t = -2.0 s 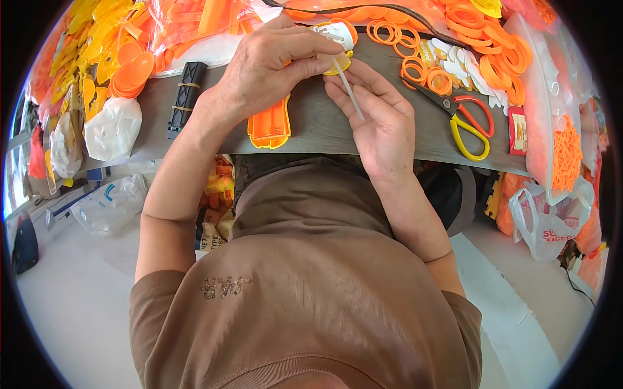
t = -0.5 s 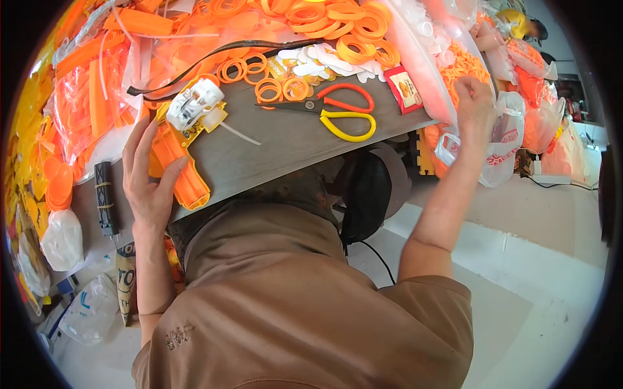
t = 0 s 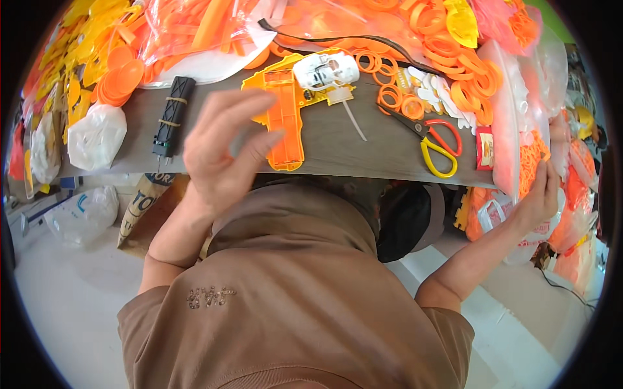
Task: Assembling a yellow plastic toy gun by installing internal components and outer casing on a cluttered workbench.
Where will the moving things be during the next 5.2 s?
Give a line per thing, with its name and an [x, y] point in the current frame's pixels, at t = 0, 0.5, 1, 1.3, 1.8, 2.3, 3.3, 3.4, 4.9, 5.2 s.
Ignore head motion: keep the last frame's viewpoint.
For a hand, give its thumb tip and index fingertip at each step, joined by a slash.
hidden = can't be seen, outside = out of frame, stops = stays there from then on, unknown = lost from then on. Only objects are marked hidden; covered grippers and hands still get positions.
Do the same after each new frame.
orange ring trigger: hidden [305, 182] [312, 113] [312, 110] [309, 116] [316, 114] [308, 115] [308, 114] [303, 120] [298, 127]
black battery pack with rubber bands: [173, 117] [173, 117] [173, 117] [173, 117] [173, 117] [173, 117] [233, 29] [235, 31] [243, 43] [210, 43]
left hand: [277, 134]/[271, 92] [287, 179]/[300, 161] [287, 136]/[289, 87] [288, 136]/[297, 90] [286, 129]/[301, 100] [290, 128]/[303, 101] [233, 33]/[249, 26] [239, 35]/[251, 28] [251, 62]/[219, 45] [193, 57]/[199, 44]
right hand: [542, 163]/[541, 158] [316, 206]/[310, 189] [319, 129]/[315, 117] [319, 127]/[320, 119] [313, 129]/[318, 119] [319, 128]/[324, 124] [289, 175]/[280, 137] [288, 175]/[280, 137] [286, 173]/[275, 143] [280, 186]/[274, 148]

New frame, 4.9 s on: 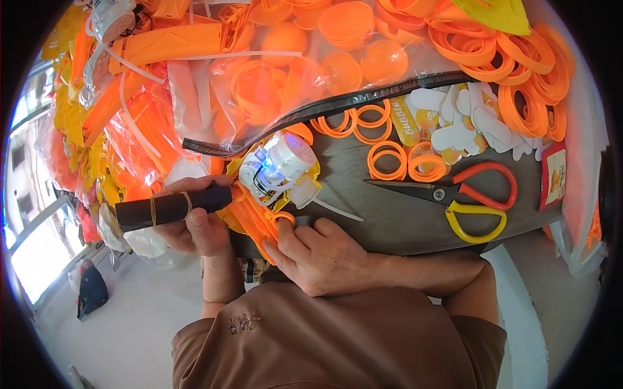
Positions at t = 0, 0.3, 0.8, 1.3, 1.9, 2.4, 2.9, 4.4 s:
yellow toy gun body with orange grip and white mechanism: [261, 199] [261, 199] [261, 199] [261, 199] [261, 199] [261, 199] [258, 214] [262, 236]
orange ring trigger: [283, 220] [286, 221] [281, 220] [281, 220] [281, 220] [281, 220] [279, 222] [285, 252]
black battery pack with rubber bands: [173, 206] [147, 223] [176, 237] [165, 275] stops
yellow vented casing half: hidden hidden hidden hidden [142, 289] [222, 234] [253, 200] [247, 236]
left hand: [194, 213]/[170, 186] [156, 224]/[159, 187] [196, 219]/[183, 206] [114, 161]/[102, 156] [161, 287]/[98, 270] [244, 269]/[177, 227] [262, 221]/[220, 179] [263, 279]/[197, 212]
right hand: [290, 259]/[271, 237] [293, 263]/[274, 239] [298, 256]/[274, 238] [297, 255]/[292, 229] [250, 277]/[226, 261] [284, 293]/[269, 274] [335, 292]/[332, 247] [295, 253]/[300, 176]

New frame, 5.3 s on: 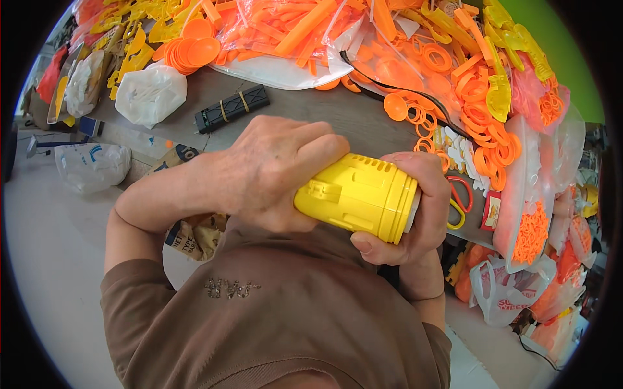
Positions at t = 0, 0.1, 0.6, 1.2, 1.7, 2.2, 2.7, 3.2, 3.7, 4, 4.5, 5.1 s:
yellow toy gun body with orange grip and white mechanism: [352, 190] [362, 175] [361, 127] [285, 105] [284, 125] [268, 81] [294, 110] [298, 149] [304, 160] [291, 135] [313, 141] [317, 151]
orange ring trigger: hidden hidden hidden [328, 107] [316, 119] [303, 65] [329, 105] [327, 156] [332, 169] [325, 141] [348, 147] [348, 160]
yellow vented casing half: [350, 206] [360, 195] [359, 147] [275, 86] [275, 108] [257, 69] [287, 95] [293, 135] [299, 145] [284, 122] [309, 126] [314, 136]
small orange oval end cap: [395, 106] [395, 106] [395, 106] [395, 106] [395, 106] [384, 124] [377, 152] [368, 209] [369, 222] [368, 186] [378, 189] [374, 201]
small orange collar ring: [426, 149] [426, 149] [426, 149] [426, 149] [426, 149] [426, 149] [426, 149] [426, 149] [426, 149] [426, 149] [420, 147] [411, 145]
left hand: [313, 204]/[343, 151] [326, 198]/[355, 124] [317, 94]/[334, 90] [270, 99]/[297, 44] [272, 117]/[285, 78] [257, 65]/[266, 44] [284, 93]/[302, 72] [283, 139]/[316, 112] [289, 149]/[325, 126] [283, 132]/[305, 100] [317, 123]/[325, 93] [325, 142]/[334, 105]
right hand: [340, 235]/[402, 156] [352, 230]/[424, 147] [368, 170]/[419, 111] [380, 180]/[371, 130] [360, 162]/[351, 151] [389, 138]/[395, 131] [383, 150]/[372, 130] [367, 221]/[360, 189] [371, 234]/[361, 195] [412, 170]/[422, 152] [418, 143]/[426, 147] [403, 158]/[422, 124]

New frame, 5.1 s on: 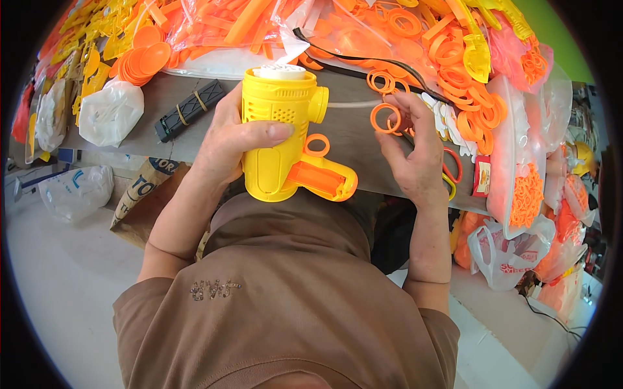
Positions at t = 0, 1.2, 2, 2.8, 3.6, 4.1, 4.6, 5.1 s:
yellow toy gun body with orange grip and white mechanism: [279, 141] [297, 151] [305, 177] [317, 165] [335, 155] [331, 164] [317, 206] [302, 213]
orange ring trigger: [316, 145] hidden hidden [344, 185] hidden hidden [335, 233] [323, 234]
yellow vented casing half: [274, 124] [293, 151] [297, 183] [313, 159] [337, 150] [331, 157] [314, 204] [298, 209]
small orange oval end cap: [350, 186] hidden hidden [372, 217] hidden hidden hidden hidden
small orange collar ring: [386, 118] [347, 136] [361, 175] [361, 159] [380, 163] [377, 173] [360, 223] hidden
large orange nozzle ring: hidden hidden hidden hidden [362, 100] [359, 114] [352, 187] [319, 183]
left hand: [284, 130]/[294, 87] [317, 175]/[306, 103] [311, 224]/[321, 128] [328, 182]/[331, 126] [354, 181]/[353, 106] [348, 195]/[357, 136] [327, 235]/[358, 168] [312, 234]/[326, 155]
right hand: [379, 133]/[394, 94] [330, 156]/[349, 99] [327, 204]/[351, 175] [460, 79]/[472, 70] [396, 103]/[376, 102] [389, 134]/[377, 119] [385, 219]/[384, 194] [327, 227]/[334, 194]

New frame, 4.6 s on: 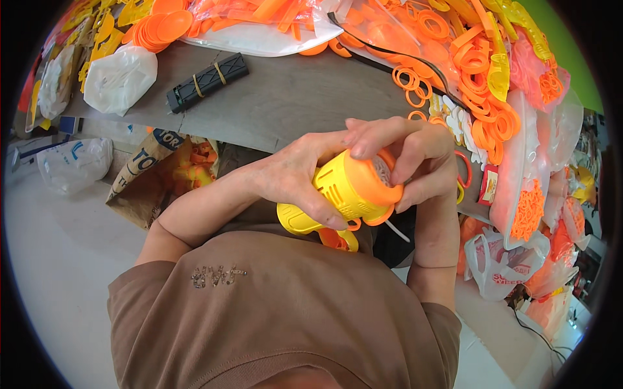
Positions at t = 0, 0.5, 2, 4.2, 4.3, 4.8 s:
yellow toy gun body with orange grip and white mechanism: [336, 194] [316, 201] [331, 156] [320, 137] [322, 135] [331, 127]
orange ring trigger: [352, 224] [336, 224] [332, 191] [323, 166] [324, 166] [328, 159]
yellow vented casing half: [333, 192] [313, 196] [339, 152] [325, 131] [327, 131] [339, 122]
small orange oval end cap: hidden hidden [290, 229] [293, 206] [292, 207] [291, 197]
small orange collar ring: [380, 216] hidden [372, 189] [358, 159] [356, 160] [364, 154]
large orange nozzle ring: [374, 178] [337, 171] [408, 150] [379, 118] [379, 118] [392, 115]
orange top sight piece: hidden hidden hidden [312, 101] [312, 102] [327, 92]
left hand: [345, 225]/[380, 160] [324, 223]/[347, 143] [315, 171]/[328, 121] [303, 125]/[305, 94] [311, 152]/[306, 93] [304, 124]/[296, 68]
right hand: [404, 214]/[405, 189] [342, 217]/[354, 184] [410, 151]/[392, 115] [381, 114]/[364, 91] [381, 115]/[364, 92] [400, 114]/[382, 88]

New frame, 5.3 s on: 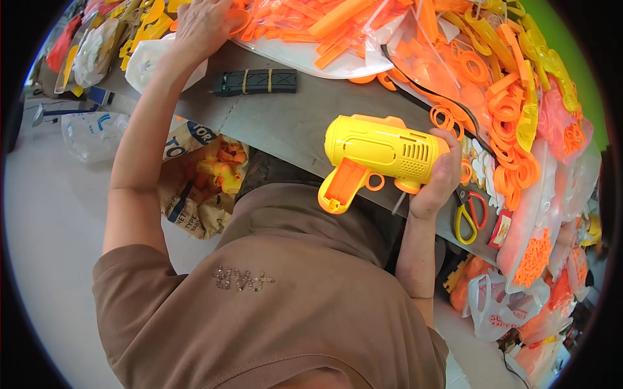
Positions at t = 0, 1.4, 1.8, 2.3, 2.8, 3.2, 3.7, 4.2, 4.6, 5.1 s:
yellow toy gun body with orange grip and white mechanism: [373, 153] [343, 232] [351, 234] [373, 155] [376, 148] [384, 139] [375, 135] stops
orange ring trigger: [375, 181] hidden hidden [356, 178] [365, 173] [375, 169] stops
yellow vented casing half: [382, 149] [340, 243] [349, 245] [380, 154] [384, 146] [392, 138] [381, 132] stops
small orange oval end cap: [329, 209] hidden hidden [304, 190] [314, 193] [328, 194] stops
small orange collar ring: [407, 186] hidden hidden [384, 193] [394, 183] [406, 175] [402, 172] stops
large orange nozzle ring: [440, 158] [399, 262] [411, 225] [420, 184] [428, 168] [438, 156] hidden hidden hidden hidden
orange top sight piece: [380, 121] [338, 215] [365, 217] [388, 129] [387, 120] [391, 114] stops
round orange dome cap: [235, 19] [284, 211] [294, 223] [335, 127] [337, 127] [344, 125] [343, 124] [342, 122] hidden hidden
thin orange trim strip: hidden hidden hidden hidden hidden [461, 88] [389, 133] [385, 129] [382, 130] [378, 133]
left hand: [234, 21]/[236, 6] [320, 157]/[359, 183] [352, 174]/[383, 165] [365, 168]/[365, 111] [372, 159]/[363, 107] [379, 153]/[365, 104] [366, 154]/[371, 102] [367, 130]/[371, 105] stops
right hand: [449, 155]/[436, 131] [365, 270]/[398, 229] [388, 269]/[402, 241] [469, 55]/[457, 37] [453, 72]/[444, 52] [464, 102]/[467, 90] [411, 154]/[410, 142] [405, 172]/[394, 151] [404, 163]/[399, 147] [402, 156]/[399, 144]

